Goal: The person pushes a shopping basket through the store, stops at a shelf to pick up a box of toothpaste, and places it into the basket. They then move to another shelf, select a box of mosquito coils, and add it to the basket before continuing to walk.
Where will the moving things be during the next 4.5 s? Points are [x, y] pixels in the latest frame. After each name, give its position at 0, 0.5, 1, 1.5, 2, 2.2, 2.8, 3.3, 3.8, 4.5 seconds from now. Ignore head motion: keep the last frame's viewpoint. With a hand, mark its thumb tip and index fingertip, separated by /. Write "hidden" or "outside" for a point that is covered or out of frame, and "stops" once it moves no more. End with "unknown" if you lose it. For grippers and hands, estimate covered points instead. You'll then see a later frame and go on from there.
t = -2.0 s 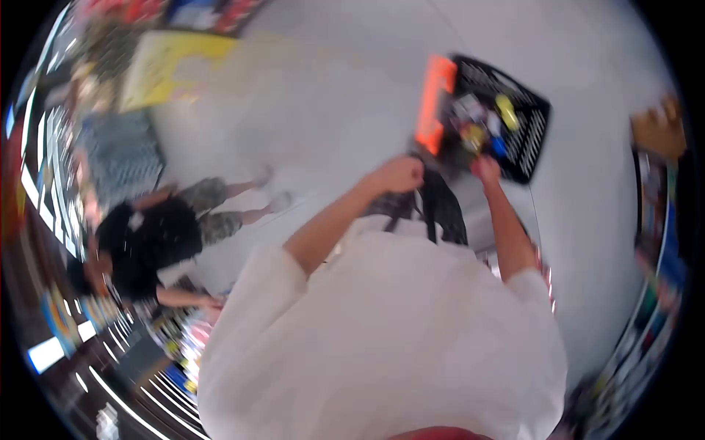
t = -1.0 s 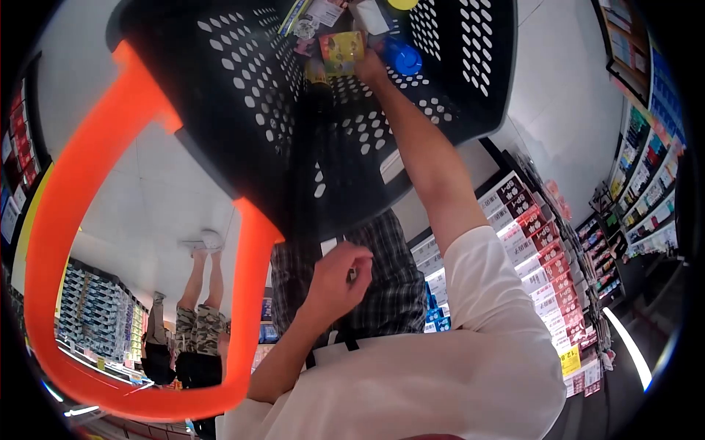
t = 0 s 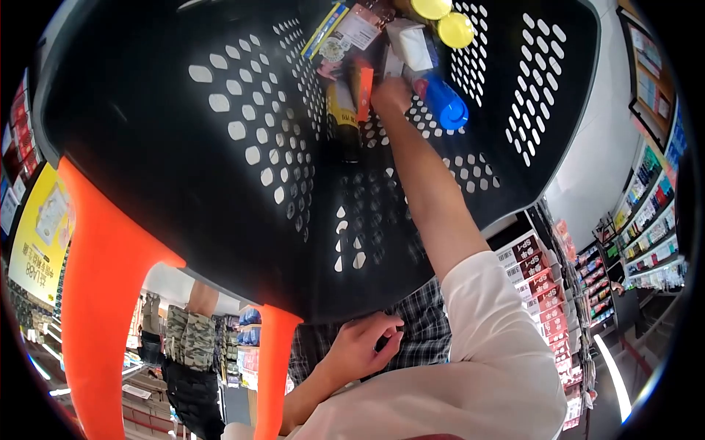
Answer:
red and white toothpaste box: [392, 66] [385, 68] [424, 139] outside outside outside [487, 424] [510, 398] [539, 357] [541, 356]
left hand: [400, 334]/[399, 324] [397, 326]/[398, 318] [388, 374]/[386, 370] unknown
right hand: [376, 85]/[397, 79] [369, 80]/[391, 83] [431, 148]/[430, 148] outside outside outside/[439, 437] [470, 415]/[477, 406] [490, 398]/[490, 390] [525, 365]/[520, 357] [525, 366]/[527, 360]

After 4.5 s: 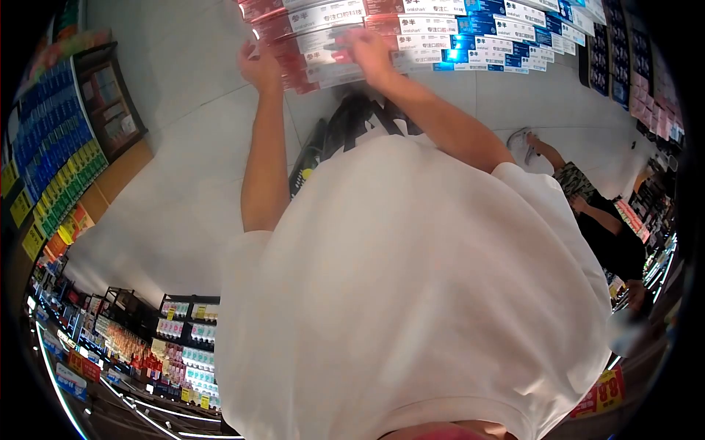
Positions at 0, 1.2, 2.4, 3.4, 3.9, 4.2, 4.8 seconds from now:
black shopping basket with orange handle: [307, 163] [307, 163] [358, 260] [266, 266] [231, 271] [215, 276] [180, 279]
left hand: [261, 42]/[251, 45] [433, 266]/[421, 268] [395, 261]/[392, 261] [317, 269]/[315, 265] [269, 272]/[267, 270] [248, 278]/[248, 276] [204, 279]/[205, 278]
right hand: [346, 38]/[342, 39] [429, 231]/[432, 225] [395, 247]/[393, 243] [313, 261]/[311, 258] [265, 258]/[264, 256] [244, 266]/[242, 263] [199, 273]/[198, 269]

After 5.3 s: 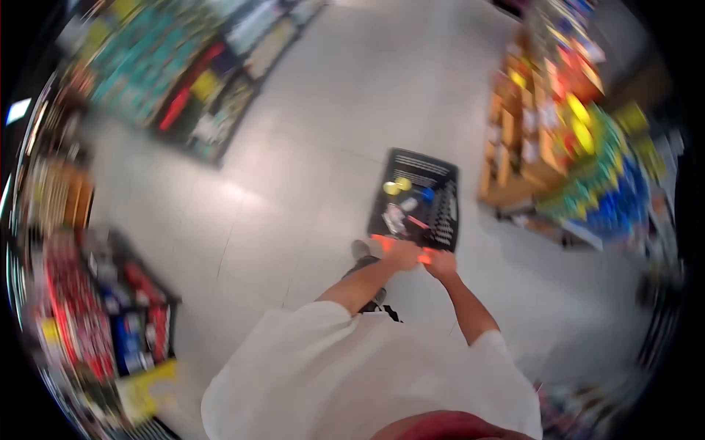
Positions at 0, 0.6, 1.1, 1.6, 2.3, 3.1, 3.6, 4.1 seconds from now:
black shopping basket with orange handle: [415, 202] [424, 167] [430, 149] [433, 123] [441, 97] [450, 75] stops
yellow and orange mosquito coil box: [418, 222] [418, 222] [418, 222] [418, 222] [418, 222] [418, 222] [418, 222] [454, 103]
left hand: [416, 261]/[416, 258] [310, 269]/[304, 270] [367, 214]/[363, 214] [431, 132]/[429, 131] [438, 89]/[436, 92] [449, 66]/[445, 68] [445, 67]/[443, 69] [445, 100]/[448, 99]
right hand: [423, 259]/[426, 256] [446, 203]/[451, 201] [445, 170]/[449, 169] [446, 138]/[447, 139] [451, 101]/[453, 101] [456, 71]/[458, 72] [452, 54]/[450, 63] [443, 94]/[447, 101]

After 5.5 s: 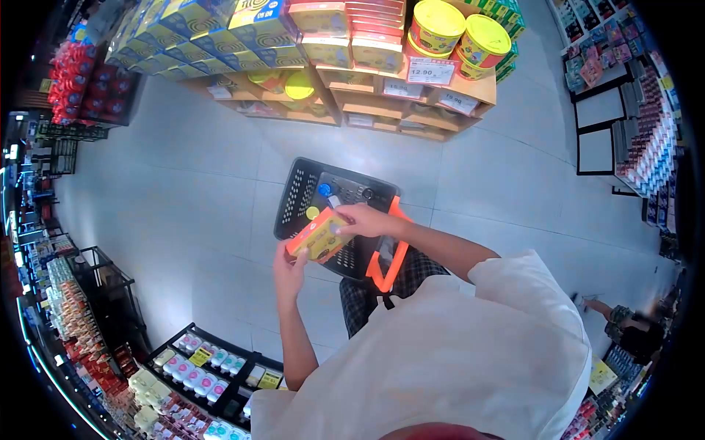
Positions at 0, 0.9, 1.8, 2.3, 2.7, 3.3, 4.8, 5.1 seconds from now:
yellow and orange mosquito coil box: [319, 236] [399, 191] [374, 20] stops
left hand: [304, 248]/[298, 242] [376, 217]/[365, 184] [393, 44]/[359, 22] [406, 40]/[370, 21] [360, 29]/[319, 22] [358, 27]/[322, 10] [353, 34]/[321, 19] [355, 33]/[323, 17]
right hand: [338, 231]/[338, 219] [431, 219]/[436, 187] [398, 36]/[404, 32] [400, 34]/[408, 27] [400, 36]/[411, 36] [398, 48]/[406, 51] [337, 9]/[338, 3] [334, 8]/[335, 1]

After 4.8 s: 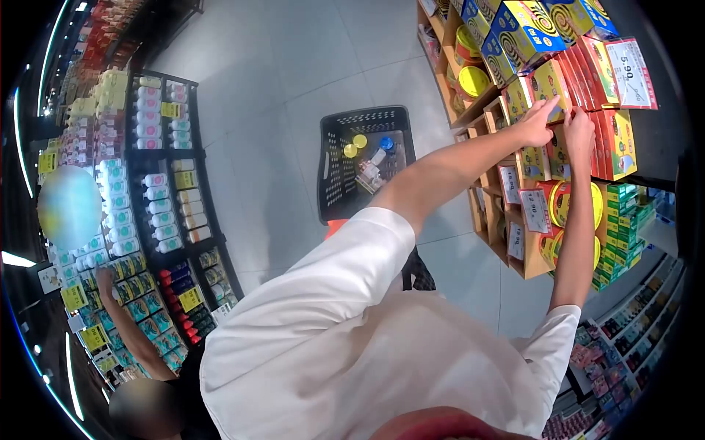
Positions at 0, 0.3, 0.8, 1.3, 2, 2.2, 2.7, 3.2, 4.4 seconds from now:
black shopping basket with orange handle: [366, 163] [366, 163] [366, 163] [366, 163] [365, 165] [364, 168] [360, 164] [359, 149] [326, 66]
left hand: [548, 135]/[552, 96] [551, 138]/[556, 99] [361, 196]/[363, 181] [350, 285]/[348, 284] [342, 318]/[343, 318] [355, 324]/[355, 324] [336, 248]/[330, 236] [349, 200]/[346, 199] [317, 87]/[314, 87]
right hand: [568, 110]/[573, 109] [568, 109]/[575, 108] [542, 91]/[548, 85] [417, 201]/[420, 200] [359, 248]/[366, 239] [356, 251]/[365, 243] [355, 237]/[362, 230] [363, 200]/[369, 193] [324, 81]/[328, 77]

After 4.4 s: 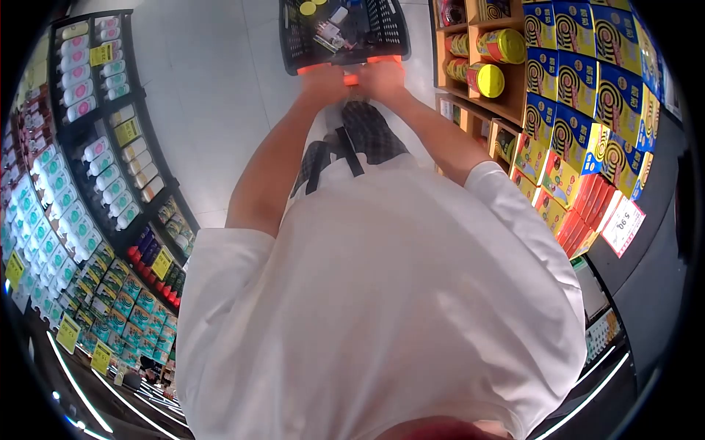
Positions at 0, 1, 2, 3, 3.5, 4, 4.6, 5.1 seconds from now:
black shopping basket with orange handle: [342, 31] outside outside outside stops
blue and yellow mosquito coil box: [325, 43] [325, 43] [325, 43] [325, 43] outside outside outside outside
left hand: [346, 85]/[339, 79] outside outside outside outside outside unknown
right hand: [361, 84]/[365, 76] outside outside outside outside outside outside outside

